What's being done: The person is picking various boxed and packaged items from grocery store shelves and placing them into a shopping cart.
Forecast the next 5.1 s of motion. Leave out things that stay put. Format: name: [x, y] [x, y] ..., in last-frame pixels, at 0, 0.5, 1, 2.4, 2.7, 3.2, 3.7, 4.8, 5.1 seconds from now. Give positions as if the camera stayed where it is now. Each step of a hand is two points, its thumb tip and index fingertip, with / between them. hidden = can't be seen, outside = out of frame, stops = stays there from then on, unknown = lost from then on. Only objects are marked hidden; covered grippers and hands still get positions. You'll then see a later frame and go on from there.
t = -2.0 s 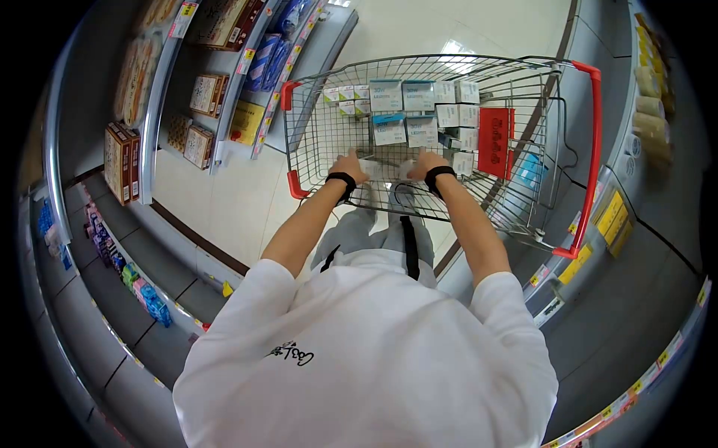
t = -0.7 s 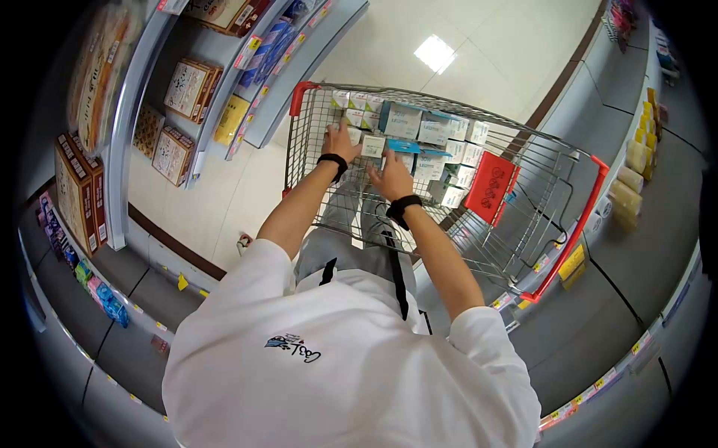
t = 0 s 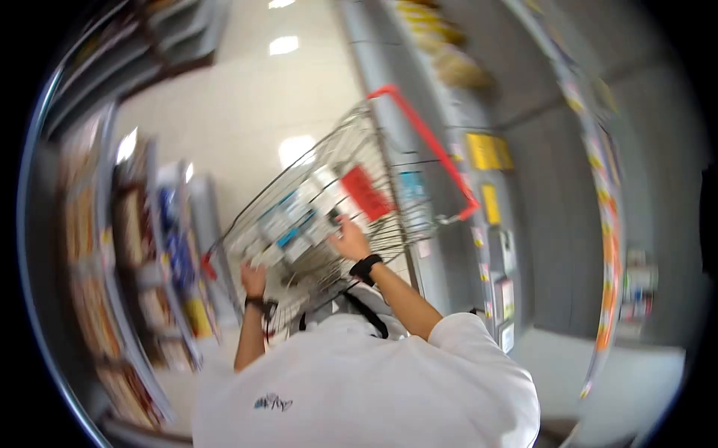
small white and green bulb box: hidden [634, 255] [634, 255] [634, 255] [632, 254] [635, 249] [614, 281] [425, 327] [268, 296]
left hand: [262, 264]/[248, 256] [322, 280]/[312, 273] [459, 271]/[458, 260] [528, 228]/[529, 218] [523, 218]/[525, 208] [528, 226]/[529, 217] [584, 278]/[599, 255] [440, 349]/[434, 328] [289, 303]/[263, 295]
right hand: [329, 232]/[338, 217] [447, 248]/[458, 239] [544, 294]/[550, 287] [645, 239]/[650, 240] [641, 248]/[644, 247] [641, 256]/[646, 252] [618, 303]/[632, 287] [452, 344]/[444, 324] [409, 319]/[402, 296]

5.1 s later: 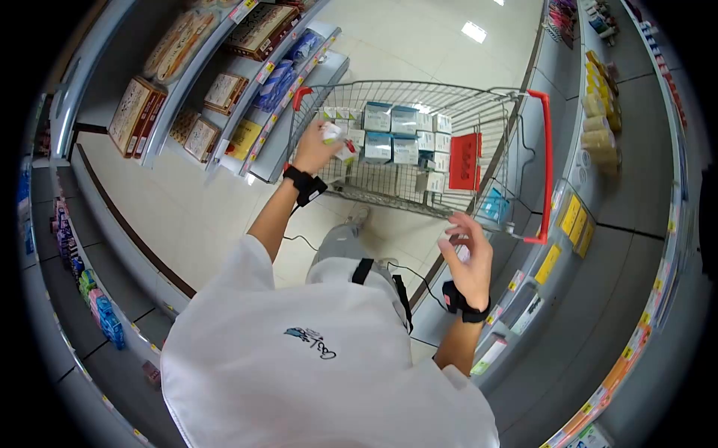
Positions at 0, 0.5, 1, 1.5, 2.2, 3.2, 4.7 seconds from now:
small white and green bulb box: [333, 132] [313, 111] [312, 115] [316, 113] hidden hidden hidden
left hand: [346, 145]/[332, 122] [327, 113]/[310, 105] [327, 121]/[316, 121] [319, 119]/[317, 123] [424, 140]/[424, 135] unknown
right hand: [439, 236]/[453, 207] [448, 185]/[457, 166] [436, 167]/[444, 154] [441, 167]/[450, 154] [516, 295]/[532, 286] outside unknown

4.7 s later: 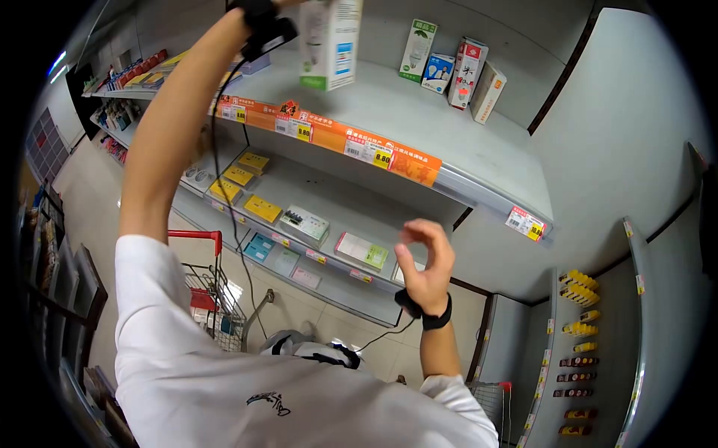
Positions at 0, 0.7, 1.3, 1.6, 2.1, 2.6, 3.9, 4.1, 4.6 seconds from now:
tall white and green bulb box: hidden [146, 217] [124, 222] [129, 232] [136, 259] [131, 296] [194, 371] [196, 365] [200, 349]
tall white and green bulb box: [417, 50] [417, 50] [409, 58] [411, 62] [392, 44] [205, 72] [214, 338] [215, 340] [218, 335]

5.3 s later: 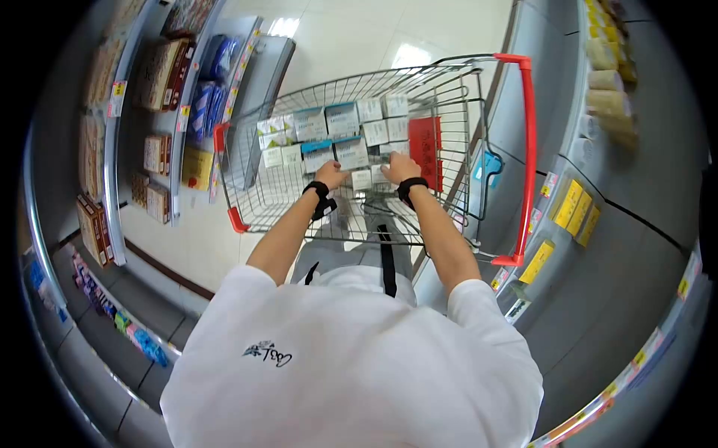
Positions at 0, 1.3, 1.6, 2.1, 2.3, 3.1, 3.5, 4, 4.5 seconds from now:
tall white and green bulb box: [380, 174] hidden hidden hidden hidden hidden hidden hidden [304, 374]
flat white and orange lamp box: outside outside outside outside outside outside outside outside [448, 372]
left hand: [348, 170]/[338, 162] [491, 351]/[496, 342] [528, 419]/[535, 414] outside outside outside outside outside [326, 412]/[357, 394]
right hand: [382, 165]/[393, 158] outside outside outside outside outside outside outside [457, 427]/[458, 411]

